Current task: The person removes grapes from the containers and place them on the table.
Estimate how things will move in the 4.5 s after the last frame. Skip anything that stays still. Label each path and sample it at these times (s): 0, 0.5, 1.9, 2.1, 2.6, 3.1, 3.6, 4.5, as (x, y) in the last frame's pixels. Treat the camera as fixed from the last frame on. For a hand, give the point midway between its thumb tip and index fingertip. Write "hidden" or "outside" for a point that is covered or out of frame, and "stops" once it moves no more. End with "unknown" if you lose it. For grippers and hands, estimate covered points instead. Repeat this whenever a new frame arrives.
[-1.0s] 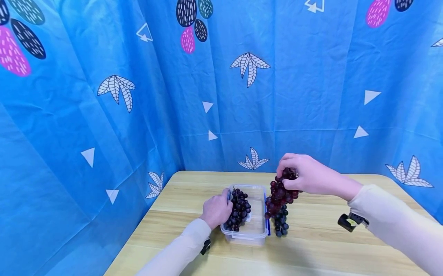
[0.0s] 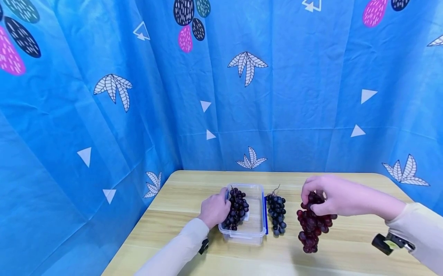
bunch of red grapes: (314, 221) (312, 223) (302, 216) stops
right hand: (307, 207) (305, 207) (291, 195) (290, 194) (288, 193) (288, 194) (286, 196) (295, 192)

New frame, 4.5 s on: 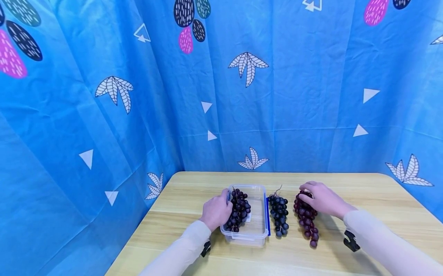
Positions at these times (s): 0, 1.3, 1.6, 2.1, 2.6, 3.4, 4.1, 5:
right hand: (297, 192) (302, 203) (300, 203) (300, 203) (301, 202) (296, 198) (265, 192) (244, 192)

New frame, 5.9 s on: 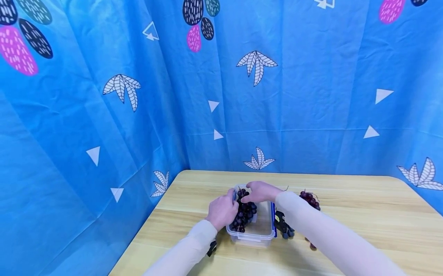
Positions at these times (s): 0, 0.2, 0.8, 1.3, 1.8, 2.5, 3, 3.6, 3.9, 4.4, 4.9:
bunch of dark purple grapes: (244, 211) (244, 211) (244, 212) (246, 212) (247, 212) (251, 210) (266, 203) (284, 195) (294, 191) (318, 197) (344, 208)
right hand: (242, 195) (240, 197) (237, 198) (238, 201) (239, 203) (242, 199) (255, 187) (274, 176) (284, 174) (306, 179) (330, 190)

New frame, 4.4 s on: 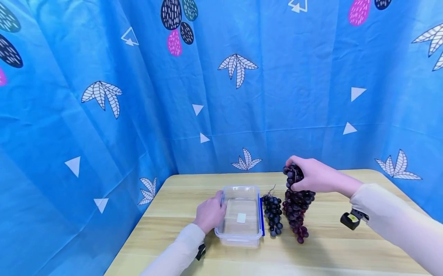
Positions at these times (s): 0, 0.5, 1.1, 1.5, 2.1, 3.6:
bunch of dark purple grapes: (298, 195) (322, 204) (342, 214) (340, 217) (331, 214) (322, 212)
right hand: (287, 179) (309, 187) (328, 200) (326, 201) (319, 198) (309, 195)

